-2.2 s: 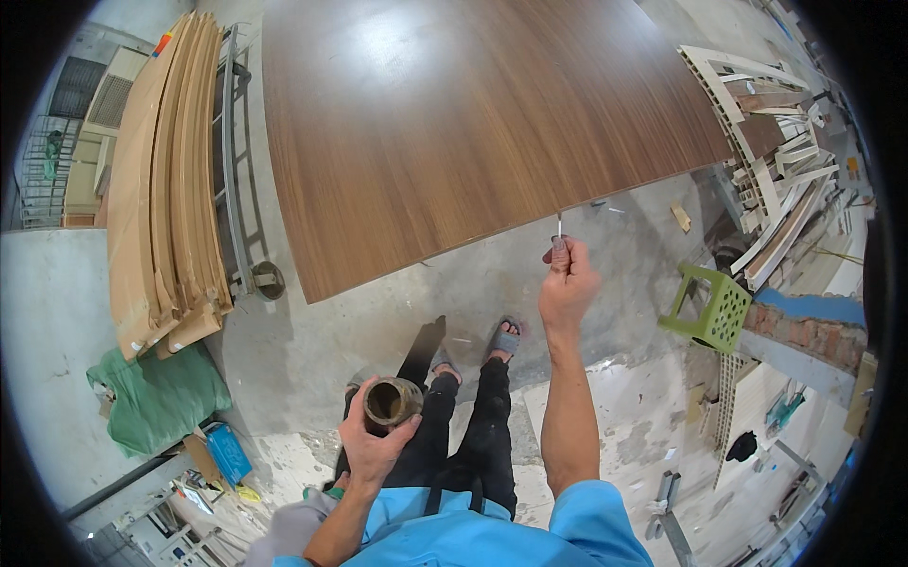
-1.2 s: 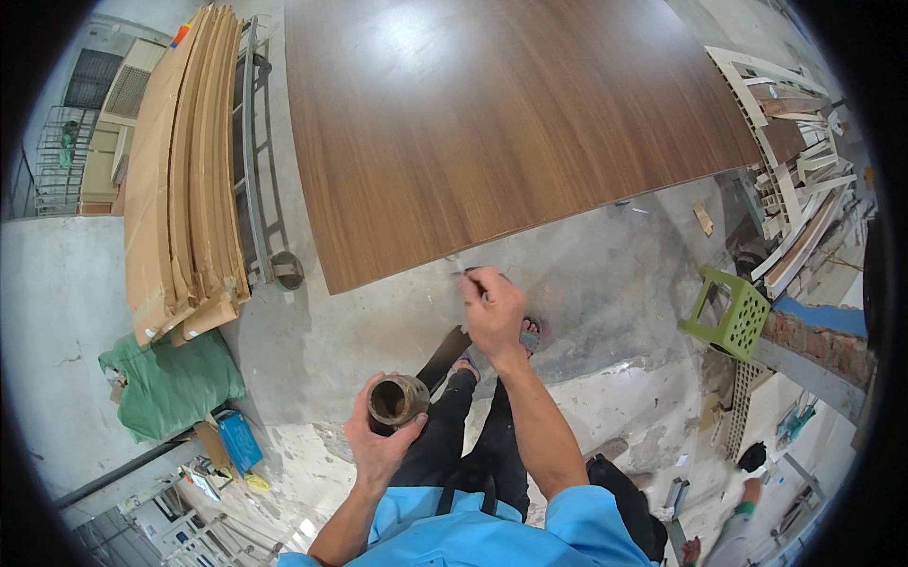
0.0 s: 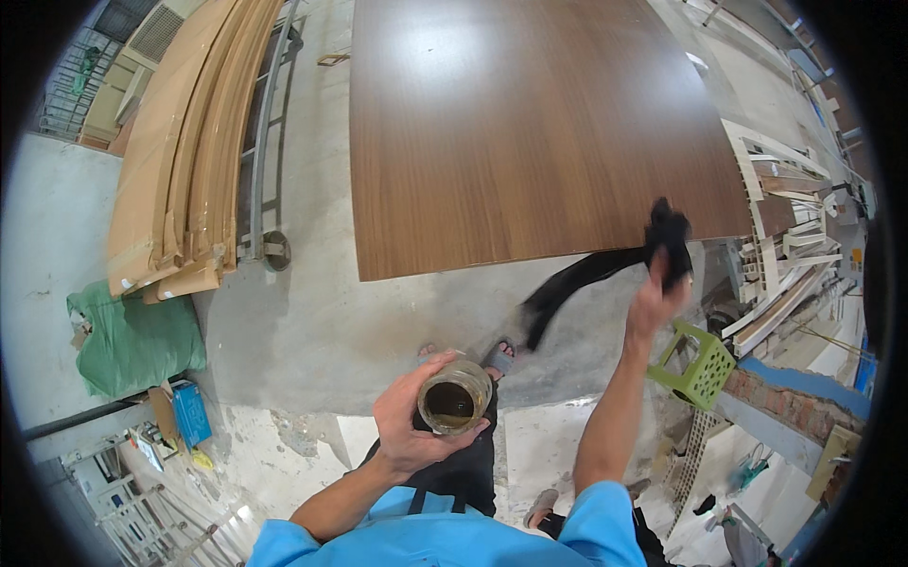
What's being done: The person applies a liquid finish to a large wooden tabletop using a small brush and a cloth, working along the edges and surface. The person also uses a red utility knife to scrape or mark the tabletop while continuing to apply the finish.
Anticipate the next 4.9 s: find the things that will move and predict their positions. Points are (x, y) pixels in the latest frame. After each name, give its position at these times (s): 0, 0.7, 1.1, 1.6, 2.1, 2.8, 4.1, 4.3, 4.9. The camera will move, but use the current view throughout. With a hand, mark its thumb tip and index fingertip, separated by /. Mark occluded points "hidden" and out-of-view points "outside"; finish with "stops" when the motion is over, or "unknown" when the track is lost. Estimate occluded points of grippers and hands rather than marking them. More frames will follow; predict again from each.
glass jar of brown finish: (454, 398) (357, 409) (368, 408) (360, 385) (366, 408) (337, 395) (345, 396) (344, 396) (349, 386)
small thin brush: hidden hidden hidden hidden hidden (493, 300) (479, 283) (436, 290) (438, 293)
long black cloth: (645, 252) (401, 277) (507, 251) (347, 326) (360, 366) (366, 331) (363, 350) stops
left hand: (478, 424)/(441, 357) (392, 426)/(338, 375) (398, 426)/(350, 374) (388, 405)/(342, 351) (400, 433)/(361, 376) (368, 416)/(324, 366) (372, 415)/(335, 371) (372, 414)/(335, 370) (378, 400)/(336, 361)
right hand: (652, 251)/(658, 237) (415, 302)/(404, 276) (488, 282)/(488, 251) (338, 406)/(346, 382) (370, 427)/(361, 404) (497, 318)/(497, 288) (471, 291)/(473, 291) (434, 297)/(436, 297) (435, 296)/(437, 300)

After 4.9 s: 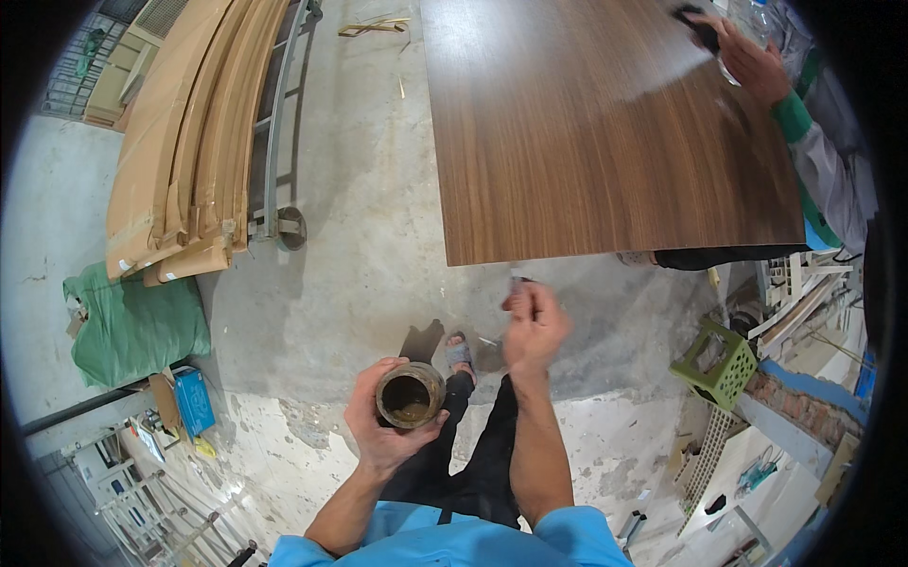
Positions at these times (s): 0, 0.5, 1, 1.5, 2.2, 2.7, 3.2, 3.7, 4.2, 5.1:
glass jar of brown finish: (410, 395) (407, 380) (455, 362) (502, 345) (618, 322) (613, 307) (589, 314) (592, 314) (600, 315) (639, 310)
small thin brush: (515, 282) (479, 283) (550, 275) (598, 273) (654, 323) (690, 307) (692, 266) (704, 266) (702, 261) (740, 259)
long black cloth: (421, 344) (433, 327) (481, 318) (529, 299) (600, 270) (624, 271) (605, 288) (610, 281) (620, 288) (656, 283)
left hand: (446, 411)/(394, 365) (442, 392)/(389, 345) (487, 381)/(447, 328) (530, 365)/(497, 307) (611, 339)/(620, 278) (623, 330)/(614, 268) (602, 335)/(586, 283) (604, 336)/(588, 281) (612, 337)/(597, 282) (649, 331)/(637, 280)
right hand: (512, 286)/(512, 290) (478, 294)/(483, 294) (548, 283)/(554, 287) (596, 278)/(600, 281) (660, 340)/(667, 327) (688, 318)/(693, 311) (685, 280)/(689, 277) (696, 279)/(701, 277) (704, 272)/(705, 269) (734, 270)/(736, 270)

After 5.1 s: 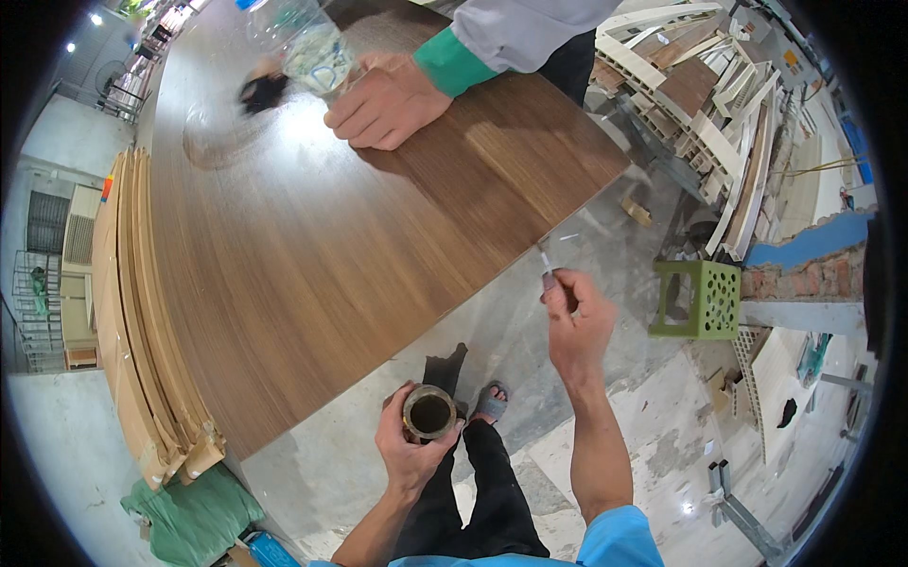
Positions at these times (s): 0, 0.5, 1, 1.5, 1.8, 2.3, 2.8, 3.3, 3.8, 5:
glass jar of brown finish: (428, 412) (457, 393) (454, 395) (444, 401) (454, 394) (480, 377) (496, 369) (506, 361) (503, 362) (504, 354)
small thin brush: (548, 266) (513, 300) (518, 296) (498, 313) (557, 274) (565, 262) (612, 218) (634, 206) (601, 209) (589, 212)
long black cloth: (444, 370) (467, 353) (473, 354) (459, 363) (454, 358) (488, 330) (510, 319) (511, 314) (522, 311) (528, 315)
left hand: (458, 423)/(411, 386) (486, 404)/(442, 364) (484, 403)/(436, 367) (473, 408)/(427, 377) (484, 400)/(438, 371) (507, 386)/(460, 349) (524, 378)/(479, 341) (535, 371)/(491, 334) (531, 371)/(489, 333) (530, 368)/(492, 323)
right hand: (544, 288)/(548, 285) (514, 302)/(524, 301) (514, 305)/(522, 308) (497, 317)/(506, 320) (555, 277)/(560, 280) (571, 263)/(581, 264) (608, 234)/(615, 237) (628, 217)/(634, 221) (600, 220)/(599, 230) (589, 225)/(585, 239)

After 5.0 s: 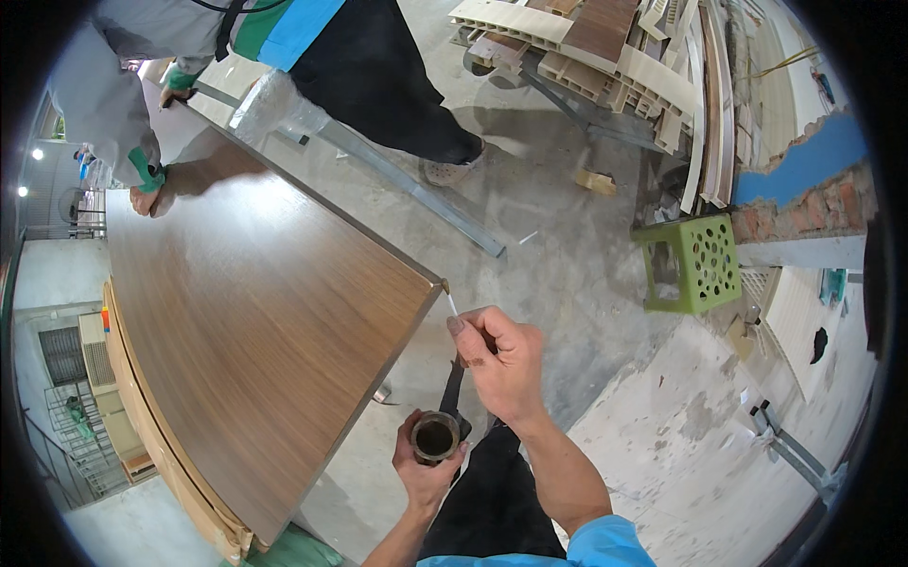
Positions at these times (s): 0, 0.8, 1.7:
small thin brush: (453, 305) (443, 314) (447, 326)

